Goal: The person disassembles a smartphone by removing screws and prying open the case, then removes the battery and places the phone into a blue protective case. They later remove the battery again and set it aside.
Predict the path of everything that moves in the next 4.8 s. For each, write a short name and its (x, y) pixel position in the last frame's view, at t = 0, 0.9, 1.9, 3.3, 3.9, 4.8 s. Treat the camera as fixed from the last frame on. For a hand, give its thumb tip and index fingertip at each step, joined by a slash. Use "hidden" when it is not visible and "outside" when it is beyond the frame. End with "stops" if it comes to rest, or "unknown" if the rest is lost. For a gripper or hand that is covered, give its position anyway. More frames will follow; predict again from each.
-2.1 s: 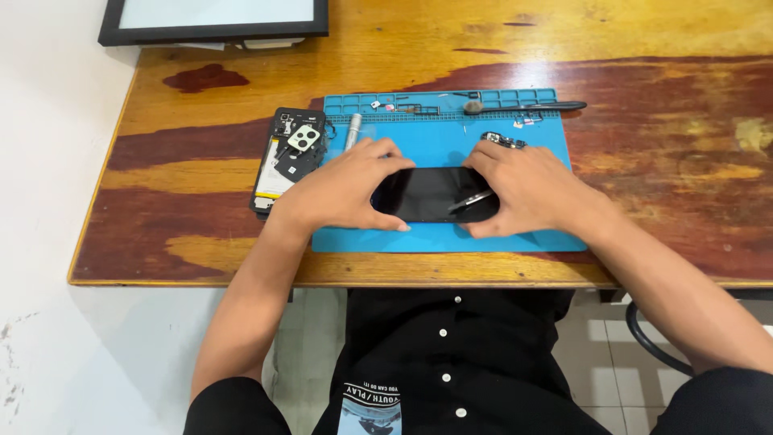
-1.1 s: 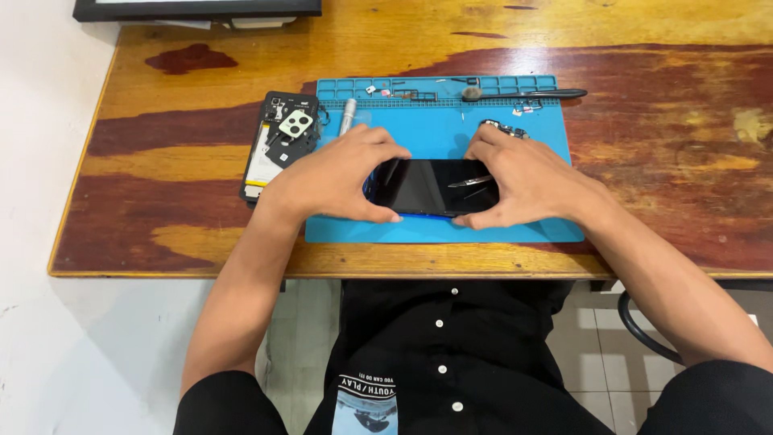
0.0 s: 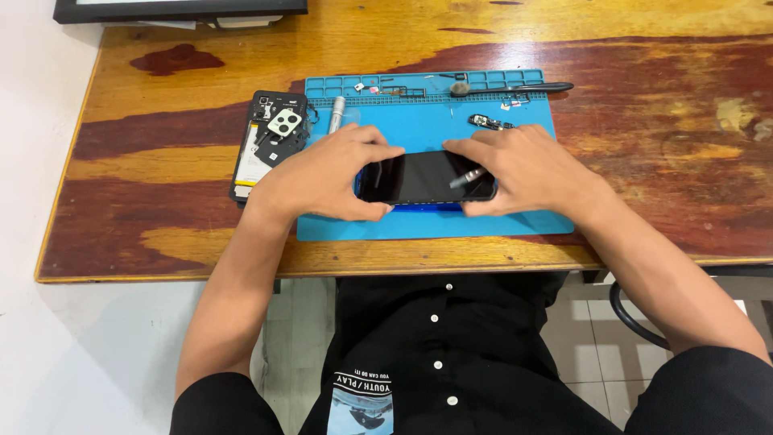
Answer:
black smartphone body: (426, 178) (422, 166) (437, 137) (418, 141) (406, 140) (405, 139)
metal tweezers: (472, 176) (470, 189) (500, 135) (447, 138) (441, 131) (440, 130)
left hand: (386, 212)/(397, 155) (399, 190)/(404, 158) (406, 165)/(403, 99) (400, 153)/(398, 145) (382, 132)/(381, 134) (395, 150)/(379, 134)
right hand: (466, 207)/(454, 143) (464, 174)/(464, 152) (483, 136)/(475, 111) (456, 142)/(450, 112) (430, 143)/(434, 107) (434, 145)/(439, 107)

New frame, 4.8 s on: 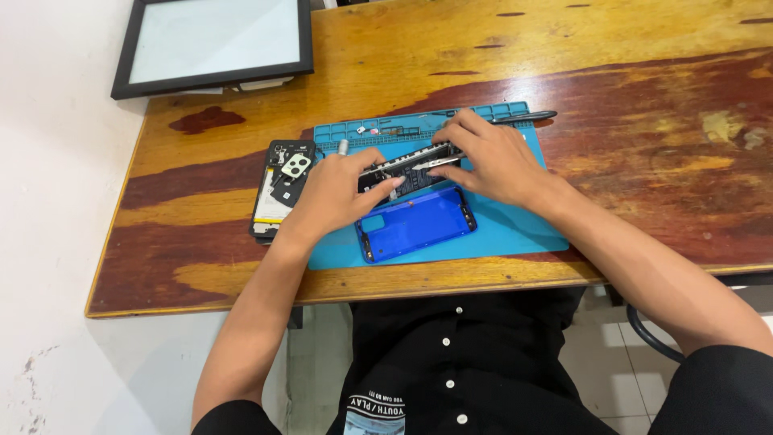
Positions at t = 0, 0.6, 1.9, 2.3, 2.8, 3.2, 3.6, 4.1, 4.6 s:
metal tweezers: (441, 162) (442, 163) (433, 182) (445, 183) (462, 185) (465, 190) (466, 193) (464, 194) (461, 200)
left hand: (399, 183)/(385, 170) (396, 183)/(385, 167) (406, 180)/(399, 159) (412, 191)/(401, 161) (397, 156)/(394, 167) (400, 156)/(398, 168) (401, 156)/(396, 169) (398, 157)/(393, 171) (393, 158)/(393, 169)
right hand: (437, 176)/(438, 141) (432, 180)/(435, 138) (452, 187)/(427, 176) (470, 180)/(439, 167) (454, 189)/(439, 178) (446, 199)/(427, 189) (446, 200)/(426, 190) (440, 203)/(423, 192) (448, 202)/(422, 195)

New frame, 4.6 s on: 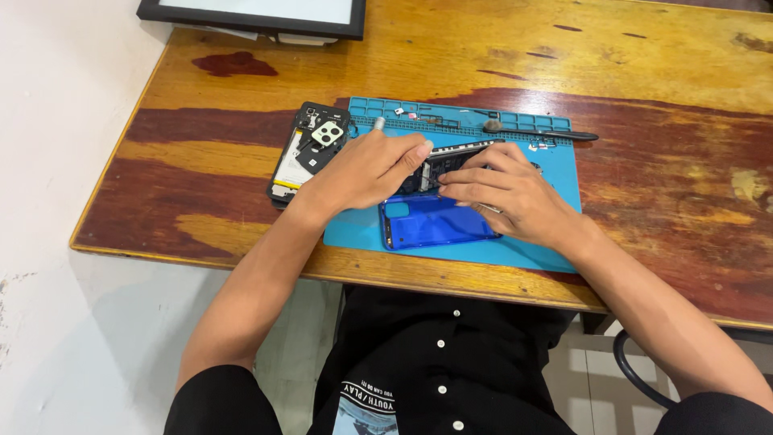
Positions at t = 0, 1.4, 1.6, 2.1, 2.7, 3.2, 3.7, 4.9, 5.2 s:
metal tweezers: (482, 204) (456, 207) (457, 209) (461, 223) (461, 220) (465, 185) (458, 159) (383, 216) (404, 217)
left hand: (423, 147)/(417, 159) (417, 160)/(418, 154) (414, 167)/(420, 151) (410, 175)/(423, 152) (414, 173)/(428, 152) (415, 174)/(427, 147) (411, 176)/(424, 154) (396, 152)/(417, 158) (396, 153)/(418, 157)
right hand: (468, 204)/(444, 191) (451, 206)/(439, 193) (448, 206)/(438, 195) (451, 211)/(441, 199) (455, 210)/(444, 199) (453, 190)/(441, 177) (453, 160)/(443, 160) (408, 192)/(418, 191) (414, 208)/(424, 198)

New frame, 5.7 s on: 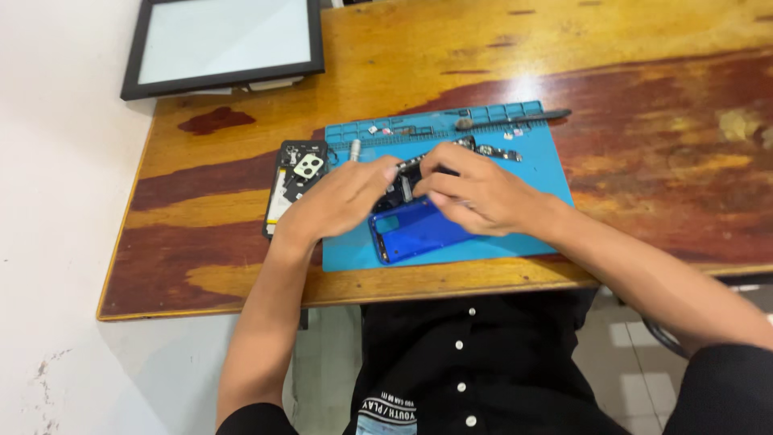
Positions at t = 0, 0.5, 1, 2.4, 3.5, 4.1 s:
metal tweezers: (453, 199) (448, 186) (442, 180) (445, 203) (443, 185) (439, 148)
right hand: (430, 199)/(421, 193) (429, 199)/(422, 187) (430, 195)/(422, 183) (428, 208)/(417, 192) (423, 194)/(418, 184) (416, 158)/(413, 171)

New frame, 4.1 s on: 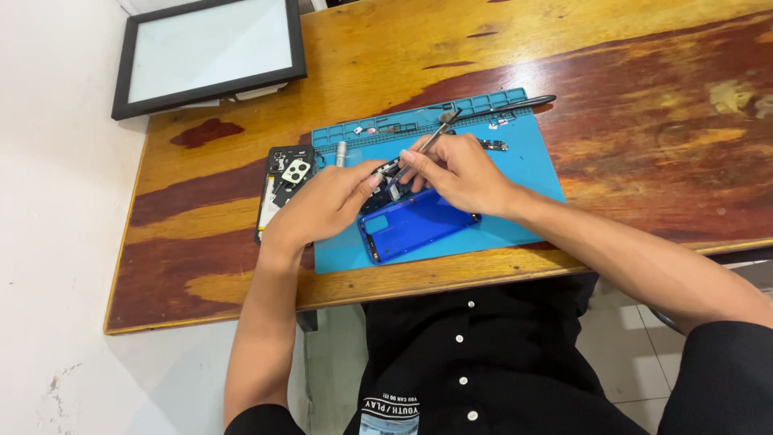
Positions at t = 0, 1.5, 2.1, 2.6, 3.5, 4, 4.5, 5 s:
black smartphone body: (402, 178) (415, 168) stops
metal tweezers: (428, 144) (424, 224) (462, 171) (427, 193) (425, 219) (415, 162) (378, 217) (357, 236)
left hand: (377, 180)/(390, 168) (399, 161)/(386, 177) (384, 168)/(376, 184) (380, 163)/(371, 181) (379, 163)/(369, 180) (379, 170)/(374, 184) (376, 168)/(365, 184) (371, 168)/(356, 187)
right hand: (405, 155)/(404, 168) (438, 231)/(431, 222) (442, 183)/(432, 182) (415, 205)/(401, 194) (406, 218)/(392, 203) (399, 173)/(393, 176) (406, 199)/(398, 190) (385, 207)/(387, 202)

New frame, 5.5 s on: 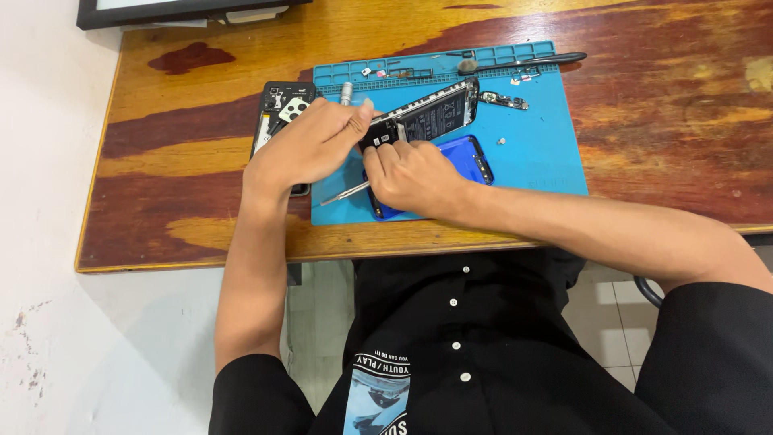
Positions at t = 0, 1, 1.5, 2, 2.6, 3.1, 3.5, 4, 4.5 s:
metal tweezers: (345, 193) (468, 125) (451, 144) (445, 153) (438, 127) (444, 162) (445, 168) stops
left hand: (372, 107)/(341, 143) (383, 111)/(370, 130) (385, 104)/(380, 116) (385, 103)/(380, 118) (388, 111)/(390, 120) (386, 107)/(389, 113) stops
right hand: (380, 163)/(387, 166) (450, 151)/(437, 149) (432, 154)/(416, 139) (428, 164)/(409, 144) (416, 143)/(406, 128) (424, 169)/(406, 148) (426, 171)/(404, 151) (426, 174)/(406, 155) (429, 174)/(406, 157)

